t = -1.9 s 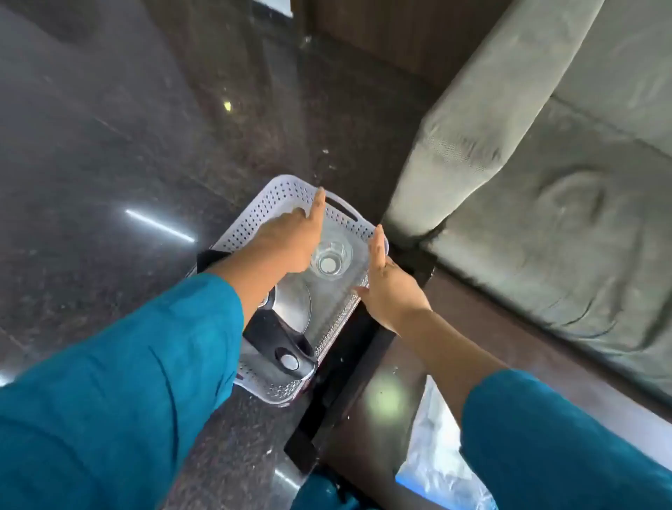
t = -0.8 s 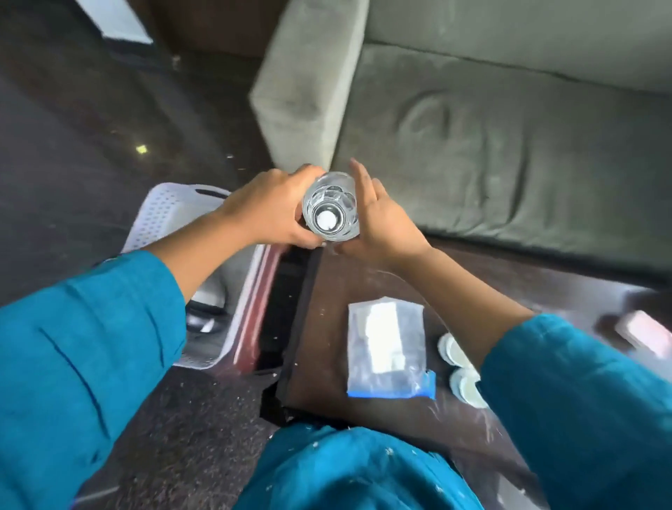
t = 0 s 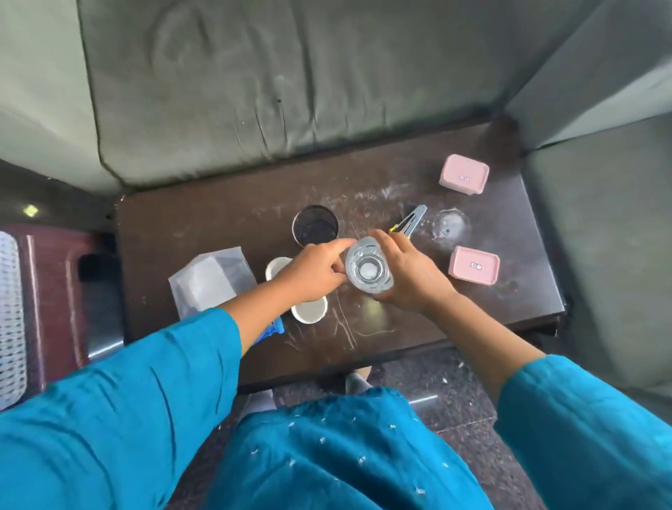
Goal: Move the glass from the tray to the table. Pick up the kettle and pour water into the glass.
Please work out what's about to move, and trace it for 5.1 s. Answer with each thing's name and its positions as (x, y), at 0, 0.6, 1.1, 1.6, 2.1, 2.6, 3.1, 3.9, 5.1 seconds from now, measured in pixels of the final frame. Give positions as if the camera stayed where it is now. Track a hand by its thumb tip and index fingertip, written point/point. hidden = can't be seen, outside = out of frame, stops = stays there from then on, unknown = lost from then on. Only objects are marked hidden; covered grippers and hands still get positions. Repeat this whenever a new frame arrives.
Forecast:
steel kettle with black lid and handle: outside outside outside outside outside outside outside (29, 221) (449, 294)
left hand: (347, 280)/(361, 244) (359, 281)/(374, 256) (362, 283)/(351, 241) (47, 299)/(2, 238) outside outside outside outside/(39, 334) (405, 293)/(390, 249)
right hand: (364, 293)/(372, 230) (377, 280)/(376, 228) (337, 282)/(360, 213) (31, 311)/(5, 214) outside outside outside (100, 316)/(68, 280) (503, 348)/(505, 326)

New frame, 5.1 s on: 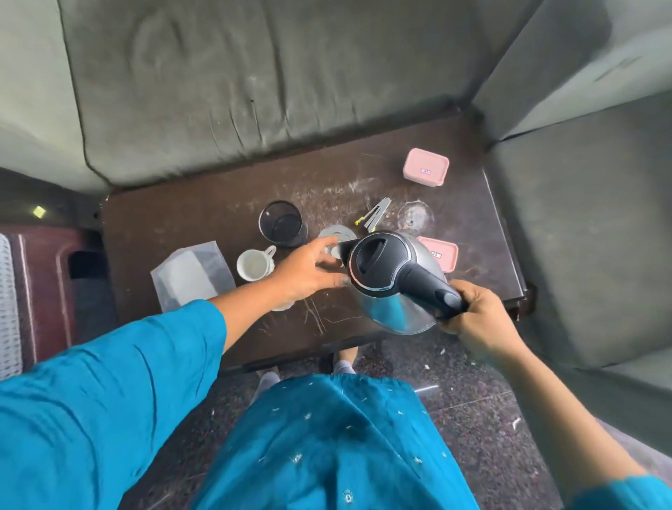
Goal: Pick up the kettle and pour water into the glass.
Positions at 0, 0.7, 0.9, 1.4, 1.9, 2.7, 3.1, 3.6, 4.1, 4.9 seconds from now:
steel kettle with black lid and handle: (397, 280) (400, 275) (397, 280) (393, 279) (400, 282) (406, 272) (405, 271) (410, 272) stops
left hand: (350, 279)/(340, 240) (318, 268)/(304, 230) (332, 275)/(313, 219) (328, 263)/(321, 203) (329, 267)/(321, 203) (330, 268)/(320, 206) (331, 269)/(318, 209) (333, 269)/(320, 214) stops
right hand: (437, 327)/(437, 307) (443, 306)/(436, 289) (434, 313)/(426, 292) (423, 305)/(424, 290) (430, 291)/(429, 281) (426, 271)/(424, 268) (423, 266)/(421, 262) (422, 259)/(421, 258) (418, 257)/(419, 252) (414, 260)/(411, 253)

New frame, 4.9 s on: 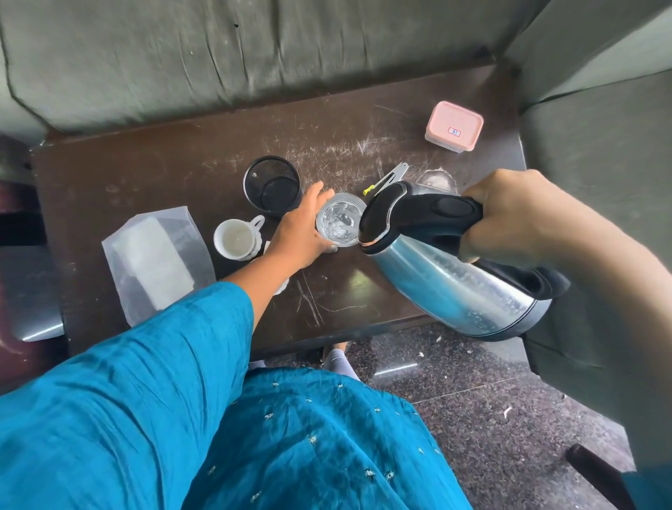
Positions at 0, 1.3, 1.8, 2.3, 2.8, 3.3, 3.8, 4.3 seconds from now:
steel kettle with black lid and handle: (454, 259) (457, 259) (457, 261) (439, 261) (420, 268) (421, 263) (383, 203) outside
left hand: (339, 251)/(322, 182) (338, 250)/(323, 185) (338, 250)/(325, 188) (339, 249)/(326, 187) (334, 243)/(328, 187) (363, 291)/(374, 218) (282, 328)/(286, 98) unknown
right hand: (464, 241)/(459, 232) (455, 251)/(453, 229) (452, 255)/(453, 232) (462, 278)/(464, 258) (451, 310)/(463, 299) (469, 335)/(484, 319) (571, 403)/(660, 387) unknown

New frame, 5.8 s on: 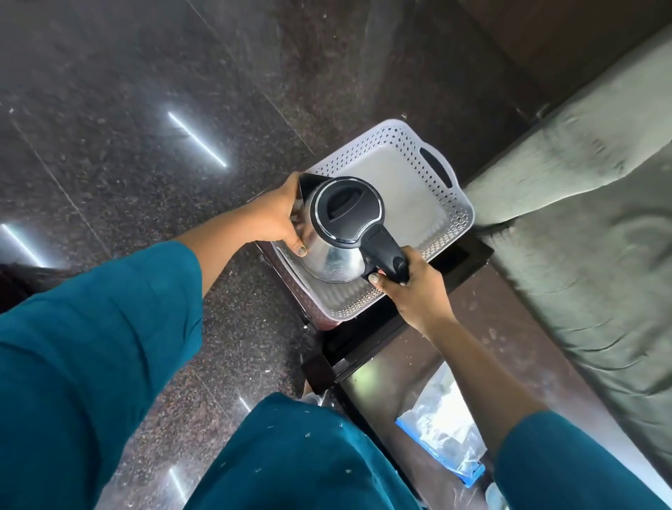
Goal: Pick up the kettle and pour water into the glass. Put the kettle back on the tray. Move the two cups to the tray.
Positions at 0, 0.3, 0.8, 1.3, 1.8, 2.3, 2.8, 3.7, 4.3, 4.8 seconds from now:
left hand: (302, 258)/(314, 192) (314, 267)/(311, 200) (400, 302)/(346, 267) outside/(596, 499) outside outside outside (528, 502)/(538, 486) (506, 478)/(526, 455) (505, 461)/(554, 471)
right hand: (370, 275)/(385, 260) (372, 280)/(398, 252) (479, 371)/(515, 329) outside outside outside outside outside outside outside

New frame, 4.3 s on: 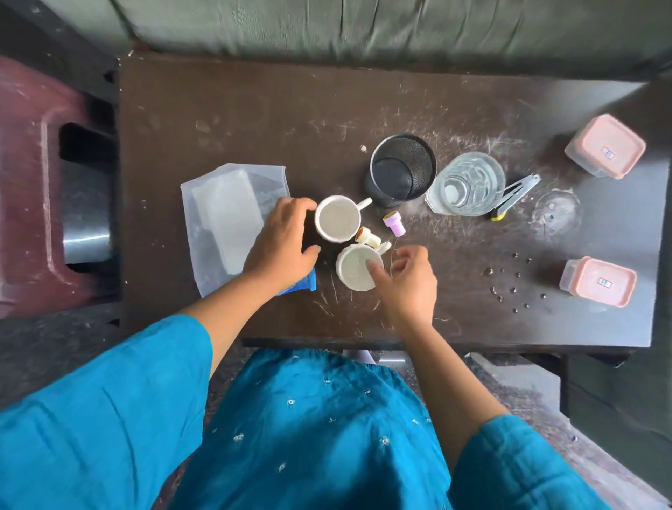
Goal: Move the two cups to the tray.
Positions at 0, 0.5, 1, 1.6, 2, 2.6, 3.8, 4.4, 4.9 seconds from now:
small white cup: (338, 219) (341, 222) (338, 228) (142, 155) outside outside outside outside hidden
small white cup: (358, 267) (358, 267) (360, 267) (216, 172) outside outside outside outside outside
left hand: (317, 248)/(311, 207) (312, 232)/(354, 190) (330, 250)/(342, 202) (176, 191)/(141, 137) outside outside outside outside (211, 158)/(195, 140)
right hand: (373, 259)/(396, 253) (326, 284)/(391, 234) (336, 279)/(374, 251) (193, 206)/(215, 143) outside outside outside outside (215, 195)/(202, 126)

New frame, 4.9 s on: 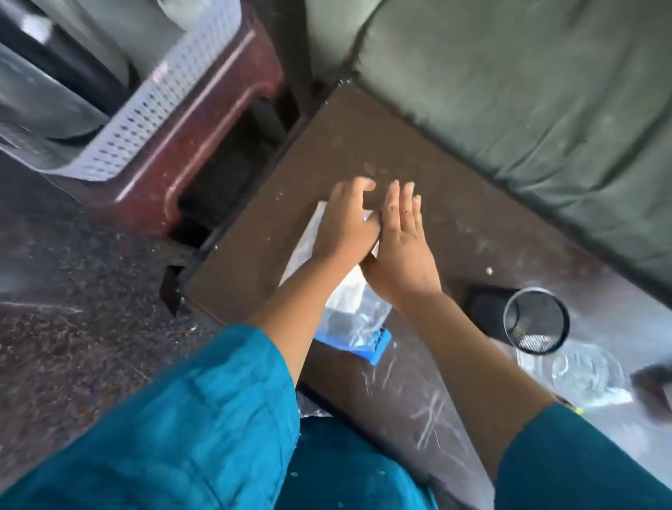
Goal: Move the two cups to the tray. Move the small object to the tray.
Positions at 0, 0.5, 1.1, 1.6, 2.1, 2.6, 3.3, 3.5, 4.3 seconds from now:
small cream stamp-like piece: (463, 342) (463, 342) (464, 344) (479, 363) (475, 361) (471, 362) (452, 344) (424, 319) (182, 12)
small purple stamp-like piece: (480, 350) (480, 350) (480, 350) (480, 350) (480, 350) (482, 342) (462, 344) (437, 322) (221, 12)
left hand: (379, 208)/(374, 185) (421, 308)/(425, 295) (448, 358)/(474, 342) (470, 369)/(489, 342) (456, 358)/(467, 336) (458, 357)/(475, 331) (448, 347)/(462, 329) (429, 326)/(427, 313) (204, 25)/(192, 3)
right hand: (363, 239)/(397, 183) (398, 343)/(426, 297) (483, 372)/(496, 367) (495, 373)/(494, 357) (472, 371)/(485, 370) (467, 366)/(482, 335) (458, 352)/(472, 344) (433, 330)/(437, 322) (211, 14)/outside

